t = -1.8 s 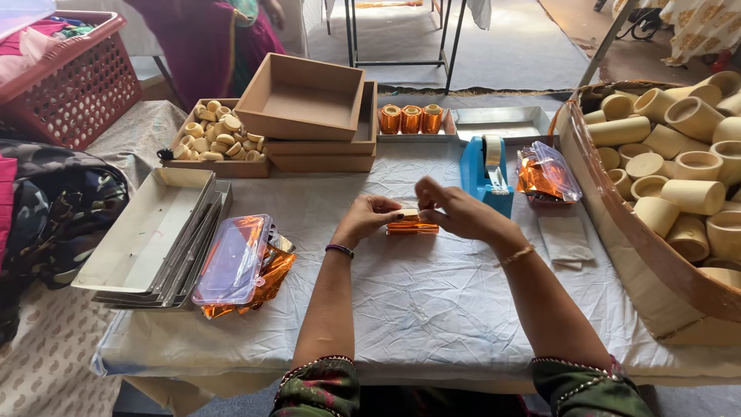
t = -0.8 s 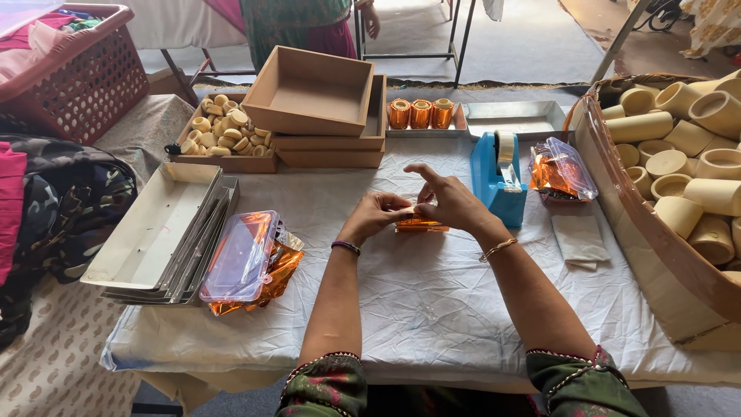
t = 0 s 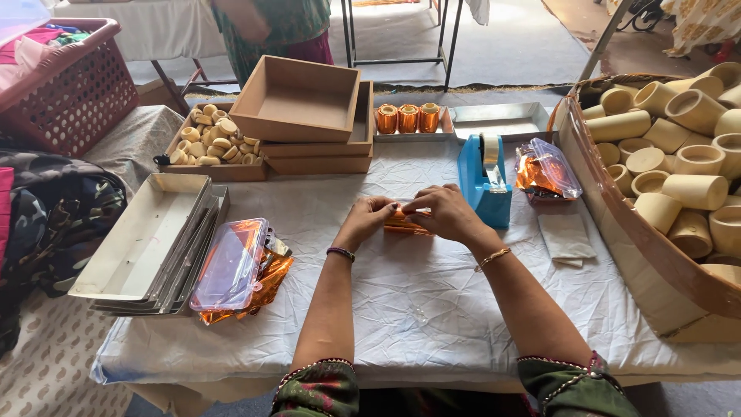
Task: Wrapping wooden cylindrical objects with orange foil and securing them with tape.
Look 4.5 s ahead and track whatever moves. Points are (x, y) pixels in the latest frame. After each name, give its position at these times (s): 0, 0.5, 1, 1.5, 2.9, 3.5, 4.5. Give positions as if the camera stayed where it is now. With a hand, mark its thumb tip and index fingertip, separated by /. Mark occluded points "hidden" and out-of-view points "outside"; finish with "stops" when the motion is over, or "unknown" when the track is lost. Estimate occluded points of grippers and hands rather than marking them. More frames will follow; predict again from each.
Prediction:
left hand: (396, 206)/(399, 207) (396, 203)/(392, 196) (395, 196)/(395, 194) (397, 204)/(398, 204) (385, 221)/(396, 207) (390, 219)/(394, 210) (402, 215)/(399, 206)
right hand: (408, 219)/(405, 212) (405, 224)/(406, 212) (408, 223)/(408, 215) (407, 223)/(405, 204) (413, 224)/(402, 212) (414, 224)/(400, 204) (411, 218)/(400, 192)

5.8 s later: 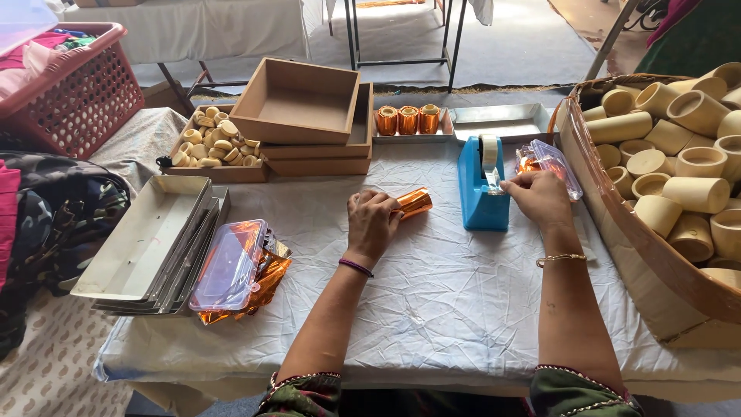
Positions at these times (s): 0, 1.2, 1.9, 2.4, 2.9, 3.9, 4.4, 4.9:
piece of clear tape: hidden hidden (496, 187) (498, 193) (498, 192) (415, 201) hidden hidden
left hand: (401, 213)/(398, 208) (401, 213)/(397, 208) (401, 213)/(397, 208) (401, 213)/(396, 208) (402, 212)/(396, 208) (404, 214)/(394, 211) (402, 211)/(393, 210) (403, 214)/(397, 189)
right hand: (502, 185)/(509, 185) (505, 208)/(521, 180) (509, 197)/(502, 187) (494, 202)/(495, 193) (496, 201)/(500, 203) (408, 207)/(409, 199) stops

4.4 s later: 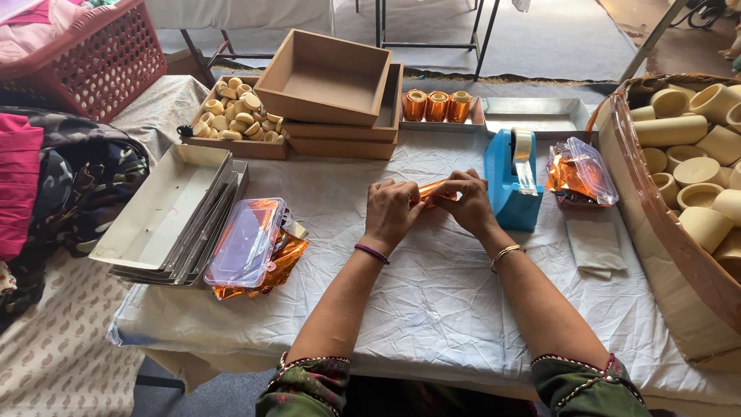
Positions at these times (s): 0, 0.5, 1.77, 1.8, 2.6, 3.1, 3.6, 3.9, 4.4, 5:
wooden cylinder in orange foil: (432, 193) (429, 198) (431, 196) (431, 196) (426, 195) (424, 194) (416, 180) (434, 192) (436, 198) (432, 201)
left hand: (425, 203)/(416, 201) (425, 206)/(421, 180) (427, 207)/(417, 191) (427, 208)/(417, 191) (434, 209)/(419, 178) (432, 213)/(415, 180) (428, 207)/(416, 171) (435, 215)/(425, 181) (412, 206)/(418, 183) (419, 196)/(418, 185)
right hand: (431, 201)/(430, 195) (428, 199)/(428, 193) (452, 197)/(436, 189) (455, 194)/(437, 186) (450, 193)/(444, 173) (457, 190)/(455, 182) (435, 206)/(443, 167) (427, 217)/(433, 181) (431, 216)/(438, 190) (427, 219)/(433, 194)

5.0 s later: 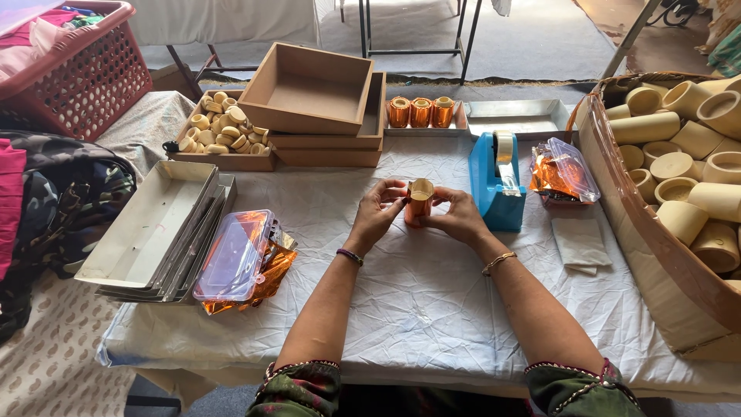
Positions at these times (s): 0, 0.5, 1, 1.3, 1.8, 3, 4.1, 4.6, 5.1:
wooden cylinder in orange foil: (419, 203) (419, 208) (419, 211) (419, 214) (416, 212) (417, 215) (417, 215) (417, 215) (411, 222)
small round wooden cap: hidden hidden hidden hidden hidden hidden hidden (398, 194) (412, 203)
left hand: (406, 199)/(404, 188) (405, 203)/(412, 201) (413, 203)/(412, 191) (412, 203)/(421, 198) (398, 200)/(413, 191) (244, 135)/(236, 129) (235, 124)/(230, 121) (400, 186)/(397, 181) (410, 197)/(409, 194)
right hand: (414, 221)/(419, 196) (416, 222)/(426, 195) (422, 205)/(428, 196) (427, 208)/(424, 207) (422, 212)/(419, 208) (432, 195)/(432, 189) (429, 194)/(429, 190) (424, 198)/(431, 185) (411, 215)/(411, 196)

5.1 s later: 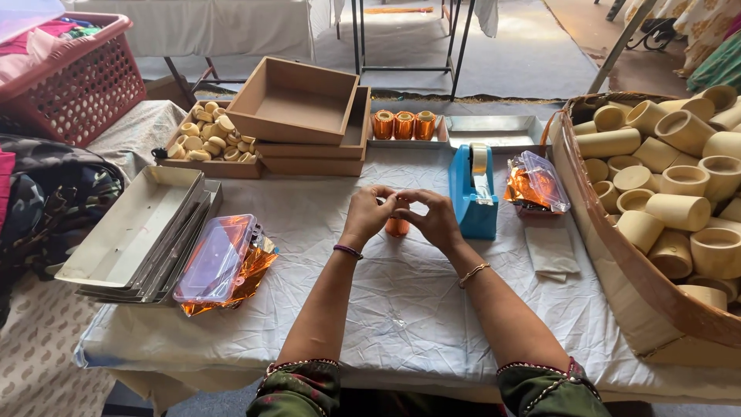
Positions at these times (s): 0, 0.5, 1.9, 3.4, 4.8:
wooden cylinder in orange foil: (397, 220) (405, 220) (407, 222) (480, 114) (467, 126)
small round wooden cap: (397, 202) (404, 207) (407, 210) (483, 102) (471, 115)
left hand: (396, 196)/(396, 194) (410, 235)/(411, 196) (412, 243)/(405, 187) (429, 243)/(422, 197) (422, 230)/(411, 188)
right hand: (396, 213)/(396, 195) (401, 215)/(403, 203) (404, 238)/(407, 180) (478, 118)/(484, 100) (613, 92)/(616, 87)

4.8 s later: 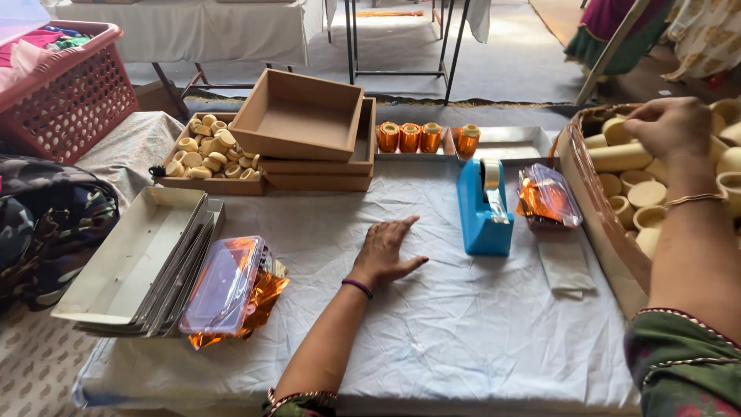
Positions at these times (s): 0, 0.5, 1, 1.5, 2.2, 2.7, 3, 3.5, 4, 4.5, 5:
bare wooden cylinder: hidden (638, 213) (570, 182) (416, 250) (408, 253) (411, 247) (413, 244) (409, 242) (414, 244) stops
folded white cloth: (565, 266) (565, 266) (565, 266) (565, 266) (422, 246) (409, 232) (410, 230) (406, 226) (410, 228) (418, 225) (418, 224)
left hand: (426, 259)/(415, 215) (422, 257)/(414, 231) (415, 244)/(415, 233) (408, 248)/(404, 242) outside/(563, 403) outside outside outside (571, 395)/(547, 337) outside outside
right hand: (627, 124)/(630, 119) (633, 219)/(646, 187) (557, 196)/(577, 177) (440, 279)/(449, 264) (432, 254)/(439, 252) (416, 242)/(423, 234) (415, 240)/(424, 233) (414, 237)/(420, 228) (417, 236)/(424, 229) (422, 238)/(429, 231) (405, 250)/(425, 223)

